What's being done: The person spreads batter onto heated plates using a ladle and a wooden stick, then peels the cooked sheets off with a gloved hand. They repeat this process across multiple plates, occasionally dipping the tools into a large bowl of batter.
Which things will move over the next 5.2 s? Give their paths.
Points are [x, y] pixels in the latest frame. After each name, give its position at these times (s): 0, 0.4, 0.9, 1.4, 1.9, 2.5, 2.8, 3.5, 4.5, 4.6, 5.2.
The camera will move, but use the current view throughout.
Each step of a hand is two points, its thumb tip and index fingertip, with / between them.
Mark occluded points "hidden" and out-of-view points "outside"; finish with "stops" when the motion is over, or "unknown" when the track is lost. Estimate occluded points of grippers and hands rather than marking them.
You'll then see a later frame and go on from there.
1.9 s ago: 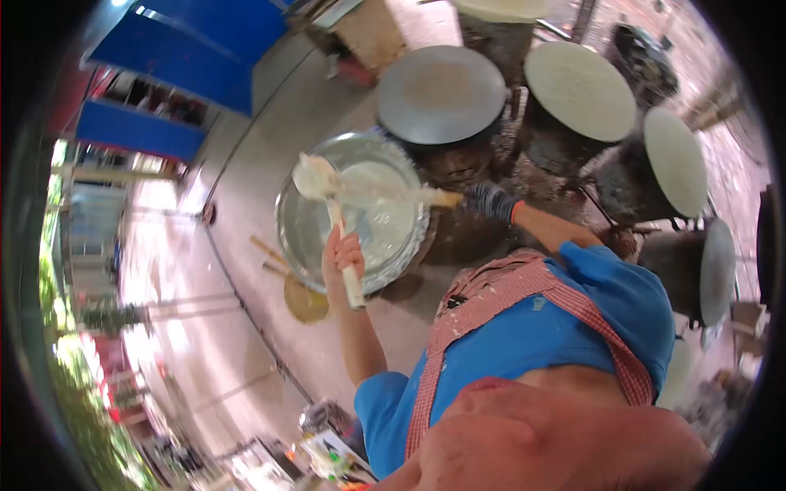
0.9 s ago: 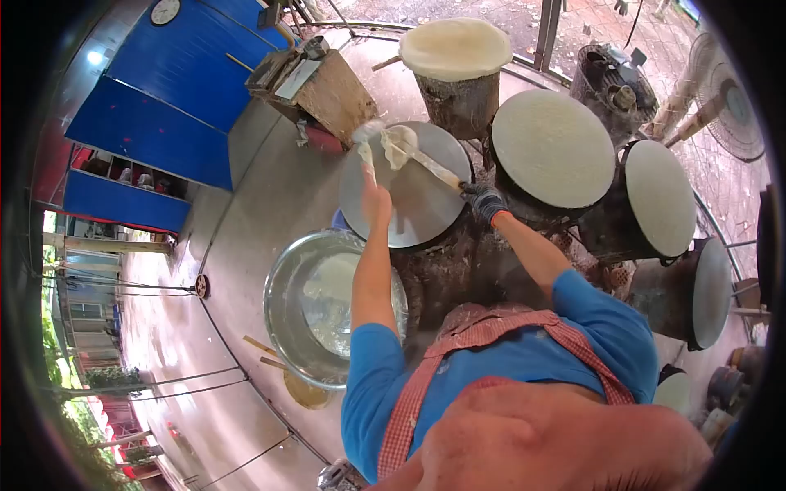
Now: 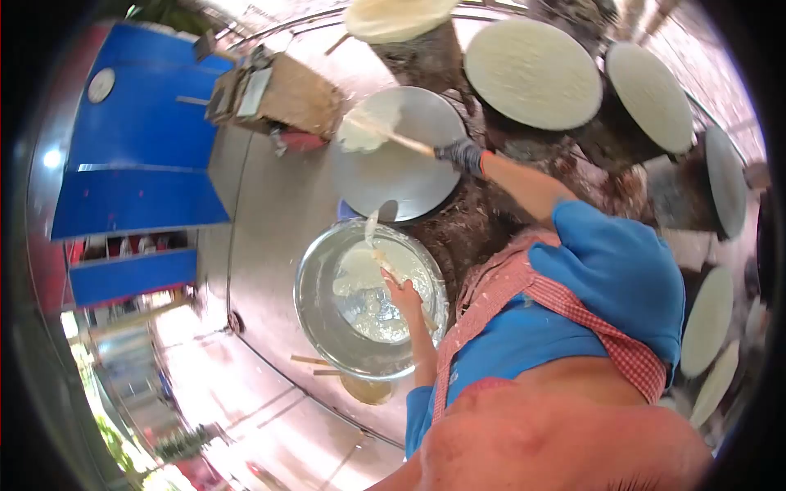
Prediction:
metal ladle with white handle: [384, 264] [392, 261] [419, 296] [432, 308] [439, 325] [445, 343] [428, 345] [419, 378] [446, 300] [447, 298] [443, 305]
flat wooden spreading stick: [397, 137] [386, 144] [395, 145] [369, 132] [371, 167] [423, 167] [481, 138] [444, 195] [461, 145] [458, 166] [442, 126]
left hand: [408, 283]/[381, 270] [417, 273]/[388, 268] [445, 293]/[433, 296] [456, 304]/[451, 310] [465, 319]/[457, 323] [470, 339]/[462, 342] [441, 349]/[448, 353] [443, 394]/[427, 376] [462, 319]/[458, 311] [464, 315]/[462, 306] [458, 321]/[457, 309]
right hand: [436, 154]/[437, 145] [435, 137]/[435, 138] [443, 122]/[441, 122] [418, 112]/[419, 113] [407, 126]/[406, 128] [458, 110]/[449, 116] [550, 159]/[542, 151] [491, 216]/[490, 207] [495, 164]/[489, 160] [503, 168]/[496, 164] [467, 132]/[465, 130]

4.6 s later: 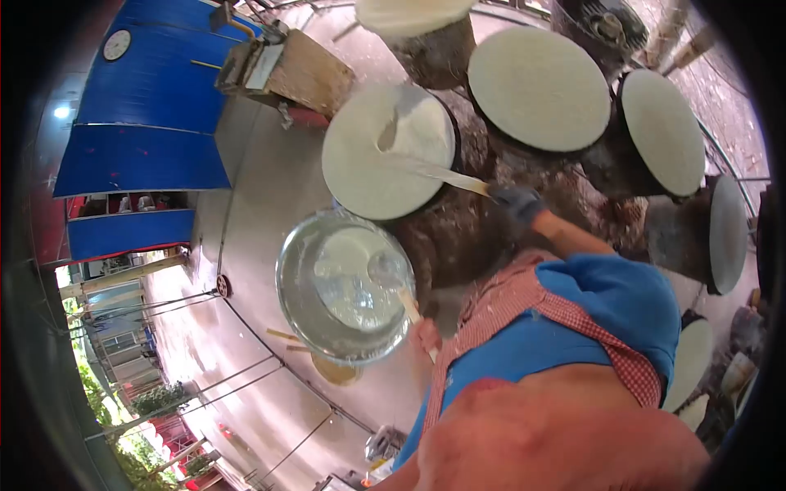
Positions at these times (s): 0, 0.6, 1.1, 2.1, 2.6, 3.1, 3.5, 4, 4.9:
metal ladle with white handle: [408, 303] [402, 309] [390, 314] [387, 287] [382, 339] [384, 333] [381, 309] [263, 399] [336, 345]
flat wooden spreading stick: [441, 174] [431, 132] [435, 106] [407, 213] [387, 282] [376, 300] [387, 291] [288, 302] [417, 300]
left hand: [421, 322]/[421, 312] [414, 327]/[415, 315] [397, 328]/[398, 312] [399, 287]/[408, 296] [386, 333]/[384, 339] [389, 328]/[388, 332] [387, 306]/[388, 310] [270, 403]/[279, 406] [330, 347]/[337, 349]
right hand: [486, 183]/[481, 178] [455, 142]/[455, 138] [461, 127]/[461, 115] [478, 212]/[470, 204] [406, 266]/[409, 257] [397, 293]/[401, 283] [413, 289]/[419, 276] [352, 292]/[340, 274] [467, 322]/[477, 314]

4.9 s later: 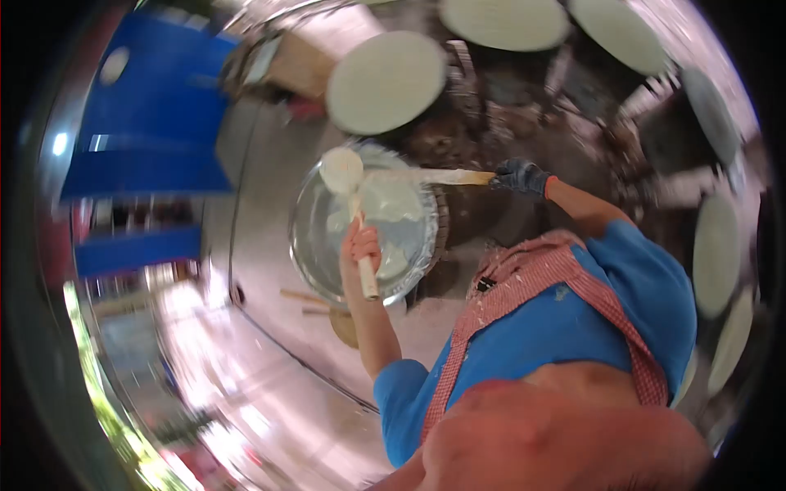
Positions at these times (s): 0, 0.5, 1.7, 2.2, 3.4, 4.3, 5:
metal ladle with white handle: [356, 215] [614, 98] hidden hidden hidden [643, 40] [643, 46]
flat wooden spreading stick: [436, 177] [634, 147] [735, 154] [718, 112] [715, 107] [714, 116] [706, 101]
left hand: [350, 221]/[358, 217] [607, 94]/[617, 99] unknown
right hand: [492, 187]/[500, 185] [661, 202]/[659, 204] [722, 159]/[721, 162] [715, 142]/[717, 144] [724, 147]/[723, 144] [733, 152]/[729, 160] [729, 140]/[726, 140]

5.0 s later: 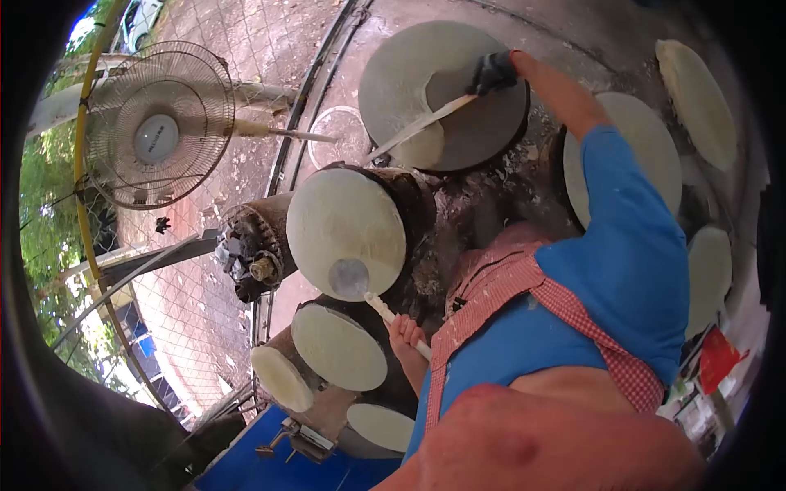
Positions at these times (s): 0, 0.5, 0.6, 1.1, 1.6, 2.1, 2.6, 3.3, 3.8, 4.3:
metal ladle with white handle: [379, 307] [361, 310] [361, 314] [357, 336] [380, 316] [386, 295] [379, 301] [376, 227] [409, 213] [461, 301]
flat wooden spreading stick: [424, 123] [480, 194] [427, 197] [468, 189] [517, 128] [501, 69] [480, 149] [507, 90] [465, 158] [515, 254]
left hand: [397, 318]/[398, 327] [372, 323]/[368, 323] [373, 332]/[368, 319] [370, 355]/[365, 338] [391, 335]/[390, 347] [402, 322]/[404, 310] [386, 312]/[385, 324] [383, 234]/[379, 250] [419, 208]/[415, 219] [458, 307]/[450, 324]
right hand: [484, 87]/[482, 88] [524, 237]/[517, 223] [479, 240]/[480, 228] [495, 230]/[495, 220] [527, 176]/[525, 166] [513, 89]/[515, 86] [487, 167]/[490, 158] [536, 144]/[536, 137] [513, 218]/[515, 208] [536, 304]/[546, 287]

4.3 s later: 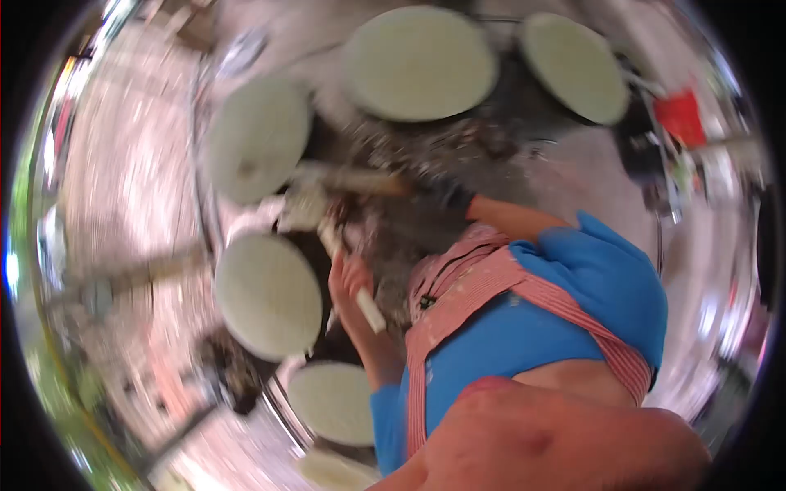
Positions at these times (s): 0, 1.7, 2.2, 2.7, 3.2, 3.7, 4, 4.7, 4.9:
metal ladle with white handle: [334, 245] [430, 166] [461, 137] [459, 244] [505, 365] [465, 366] [428, 367] [305, 364] [310, 366]
flat wooden spreading stick: [356, 180] hidden outside [458, 44] [348, 257] [302, 293] [279, 278] [287, 322] [298, 333]
thin round cooked sheet: [574, 68] outside outside outside stops
left hand: [338, 254]/[344, 273] [439, 175]/[446, 191] [460, 144]/[478, 153] [465, 244]/[479, 247] [512, 357]/[525, 359] [472, 359]/[489, 360] [434, 364]/[448, 366] [304, 356]/[312, 360] [308, 356]/[315, 360]
right hand: [417, 200]/[414, 182] outside outside [408, 1]/outside [363, 250]/[355, 237] [340, 252]/[330, 243] [319, 244]/[308, 232] [316, 291]/[307, 288] [317, 300]/[316, 297]

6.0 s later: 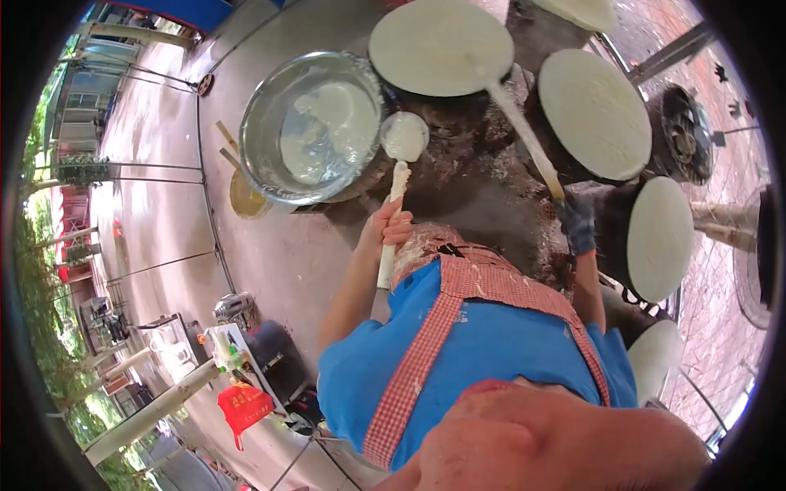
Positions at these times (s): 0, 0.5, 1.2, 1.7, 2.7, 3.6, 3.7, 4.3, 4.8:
metal ladle with white handle: [398, 188] [314, 136] [321, 122] [209, 84] [257, 118] [376, 470] [378, 477] outside [429, 431]
flat wooden spreading stick: [527, 139] [340, 106] [346, 101] [284, 61] [332, 149] [320, 446] [324, 463] [354, 457] [379, 450]
left hand: [398, 197]/[393, 214] [318, 134]/[317, 135] [325, 123]/[324, 123] [208, 82]/[210, 96] [250, 130]/[255, 134] [373, 463]/[374, 462] [369, 468]/[377, 471] [396, 478]/outside [423, 418]/[434, 432]
right hand: [557, 206]/[558, 194] [366, 110]/[365, 100] [363, 121]/[371, 110] [322, 94]/[324, 71] [341, 222]/[359, 214] [288, 419]/[288, 423] [294, 432]/[296, 441] [341, 434]/[341, 432] [373, 437]/[366, 438]

